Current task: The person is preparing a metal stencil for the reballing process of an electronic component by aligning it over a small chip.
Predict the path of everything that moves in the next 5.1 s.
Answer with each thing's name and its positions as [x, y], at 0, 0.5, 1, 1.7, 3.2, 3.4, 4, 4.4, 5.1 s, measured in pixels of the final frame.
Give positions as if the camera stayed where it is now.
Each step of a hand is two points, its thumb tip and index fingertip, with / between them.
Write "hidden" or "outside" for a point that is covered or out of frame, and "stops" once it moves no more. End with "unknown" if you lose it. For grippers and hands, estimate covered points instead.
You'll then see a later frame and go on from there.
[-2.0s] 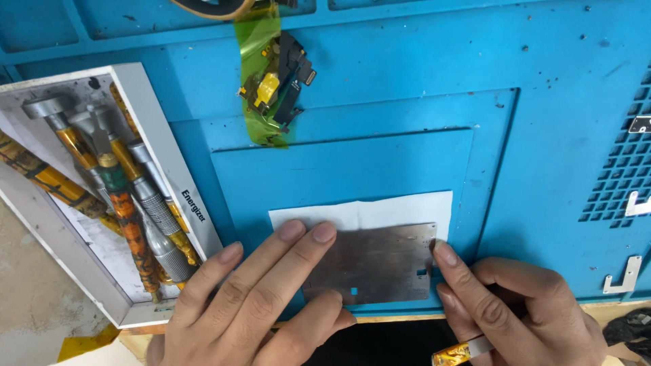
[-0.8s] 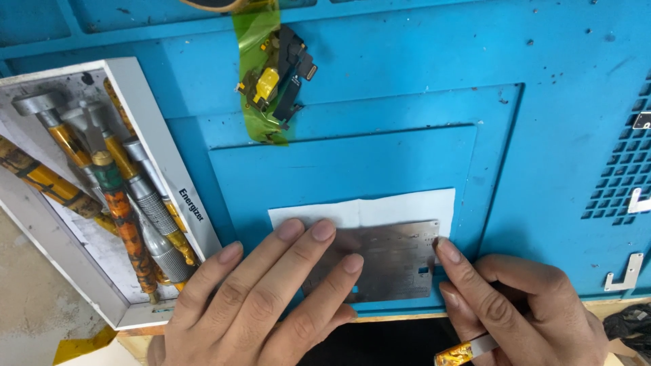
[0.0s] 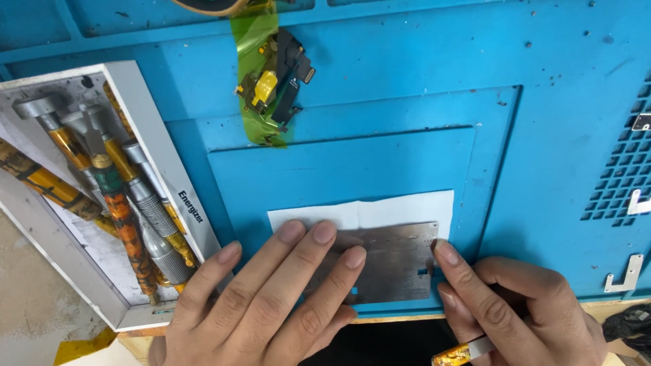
metal reballing stencil: [370, 264] [369, 264] [369, 264] [370, 263] [376, 264] [379, 287] outside [253, 365] [172, 336]
white paper wipe: [362, 219] [362, 219] [362, 219] [362, 219] [362, 219] [362, 219] [349, 225] [344, 214] [341, 224]
tweezers with amber tape: [470, 350] [467, 350] [464, 352] [464, 353] [486, 350] outside [418, 334] [410, 313] [416, 333]
left hand: [357, 320]/[357, 246] [353, 315]/[357, 245] [353, 316]/[356, 244] [356, 317]/[358, 244] [374, 337]/[370, 305] [377, 363]/outside outside outside outside
right hand: [460, 277]/[447, 243] [450, 281]/[447, 243] [439, 278]/[444, 236] [439, 273]/[446, 236] [446, 282]/[481, 246] [495, 324]/[506, 290] [426, 307]/[417, 362] [421, 291]/[398, 316] [398, 315]/[398, 337]

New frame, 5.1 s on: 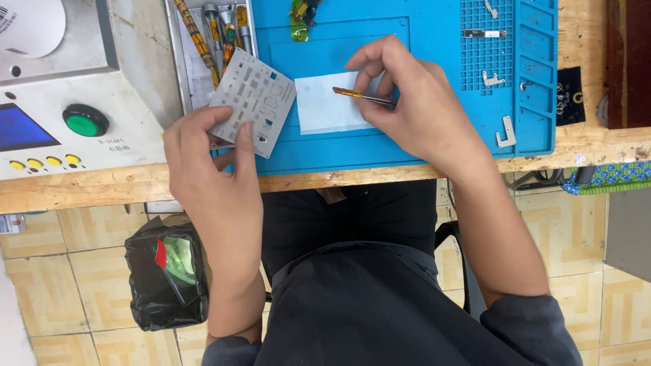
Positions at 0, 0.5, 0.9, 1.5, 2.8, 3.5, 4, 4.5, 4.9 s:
white paper wipe: [334, 102] [339, 102] [346, 96] [375, 101] [368, 98] [375, 96] stops
tweezers with amber tape: [367, 98] [387, 112] [391, 113] [433, 109] [458, 106] [458, 104] [456, 101] [452, 106] [413, 107]
left hand: [241, 127]/[227, 116] [316, 75]/[303, 61] [330, 74]/[319, 73] [373, 76]/[369, 51] [379, 122]/[379, 114] [389, 118]/[384, 115] [395, 130]/[394, 112] [410, 163]/[399, 91] [407, 179]/[378, 98]
right hand: [361, 105]/[355, 72] [379, 113]/[384, 78] [382, 122]/[394, 82] [405, 108]/[427, 78] [428, 99]/[462, 75] [429, 97]/[463, 73] [427, 97]/[459, 75] [427, 103]/[457, 79] [407, 103]/[420, 71]

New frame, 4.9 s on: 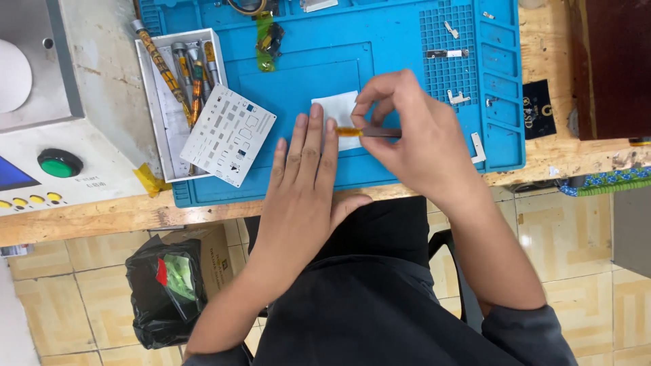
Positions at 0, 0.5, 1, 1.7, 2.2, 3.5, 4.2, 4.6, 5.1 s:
tweezers with amber tape: [370, 132] [336, 132] [343, 120] [358, 116] [343, 122] [354, 119] stops
left hand: [376, 199]/[338, 123] [367, 199]/[332, 145] [356, 188]/[333, 142] [262, 147]/[214, 118] [253, 153]/[207, 127] [259, 154]/[203, 111] [260, 153]/[200, 112] [260, 153]/[199, 110] [258, 154]/[196, 108]
right hand: [366, 127]/[372, 99] [346, 110]/[334, 105] [329, 110]/[330, 95] [339, 102]/[340, 84] [346, 124]/[323, 94] [364, 120]/[332, 81] [360, 121]/[328, 92] [360, 121]/[329, 94] [362, 121]/[331, 98]

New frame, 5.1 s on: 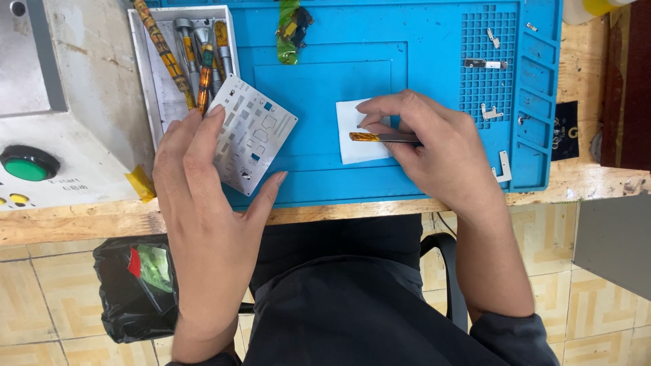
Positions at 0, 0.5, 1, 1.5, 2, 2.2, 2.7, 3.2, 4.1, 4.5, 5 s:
metal reballing stencil: [245, 134] [246, 139] [247, 146] [260, 154] [257, 157] [254, 157] [255, 157] [315, 184] [365, 207] [365, 213] [364, 226]
tweezers with amber tape: [387, 138] [393, 138] [384, 135] [376, 135] [373, 140] [376, 138] [382, 133] [437, 182] [468, 230] [467, 238] [469, 238]
left hand: [280, 167]/[219, 116] [269, 172]/[209, 121] [275, 179]/[208, 133] [286, 193]/[230, 145] [282, 193]/[227, 149] [279, 192]/[225, 150] [280, 194]/[223, 154] [309, 219]/[271, 166] [352, 241]/[320, 198] [349, 243]/[315, 206] [351, 258]/[312, 247]
right hand: [394, 136]/[368, 111] [403, 137]/[369, 107] [392, 133]/[370, 111] [372, 131]/[361, 110] [370, 130]/[357, 108] [374, 134]/[356, 105] [388, 135]/[361, 101] [407, 145]/[403, 126] [416, 216]/[425, 190] [414, 225]/[427, 198] [417, 231]/[428, 203]

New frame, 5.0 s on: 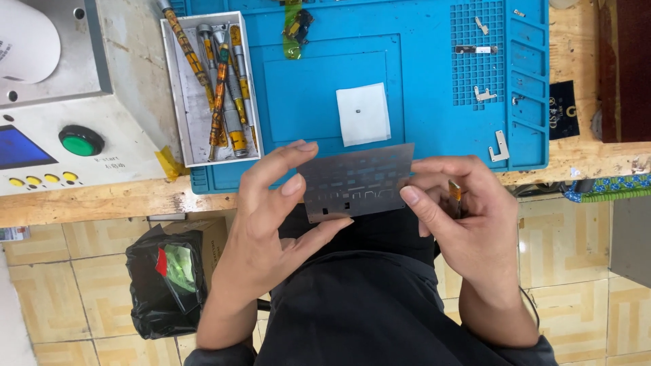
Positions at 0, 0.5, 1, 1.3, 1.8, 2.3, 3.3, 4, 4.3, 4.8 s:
metal reballing stencil: [356, 184] [359, 188] [357, 148] [355, 127] [352, 127] [350, 135] [351, 141] stops
tweezers with amber tape: [457, 197] [462, 205] [432, 188] [406, 168] [404, 174] [401, 183] hidden [398, 193] [397, 194] hidden
left hand: [346, 218]/[299, 175] [350, 222]/[310, 178] [348, 191]/[331, 108] [344, 167]/[343, 91] [345, 172]/[337, 84] [343, 176]/[333, 89] [343, 176]/[339, 99] [348, 162]/[340, 108] [348, 170]/[342, 111] [348, 164]/[342, 113]
right hand: [408, 195]/[417, 167] [412, 199]/[421, 173] [398, 171]/[404, 141] [391, 160]/[398, 124] [386, 161]/[394, 129] [384, 168]/[392, 134] [391, 174]/[396, 144] [383, 180]/[386, 143] [385, 176]/[388, 143] [384, 174]/[388, 140]

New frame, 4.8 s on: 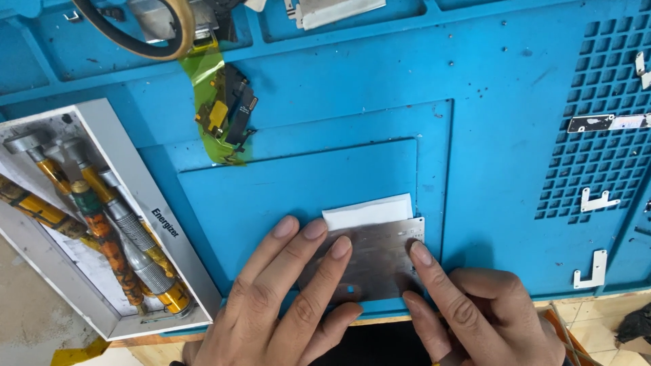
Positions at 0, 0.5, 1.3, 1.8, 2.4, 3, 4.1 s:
left hand: [359, 311]/[345, 243] [361, 313]/[347, 245] [374, 314]/[351, 243] [378, 311]/[358, 244] [379, 310]/[364, 250] [388, 319]/[378, 257] [374, 321]/[369, 259]
right hand: [411, 289]/[421, 246] [412, 290]/[421, 247] [420, 293]/[426, 249] [423, 296]/[432, 251] [423, 295]/[432, 257] [420, 300]/[428, 257] [403, 283]/[401, 233]

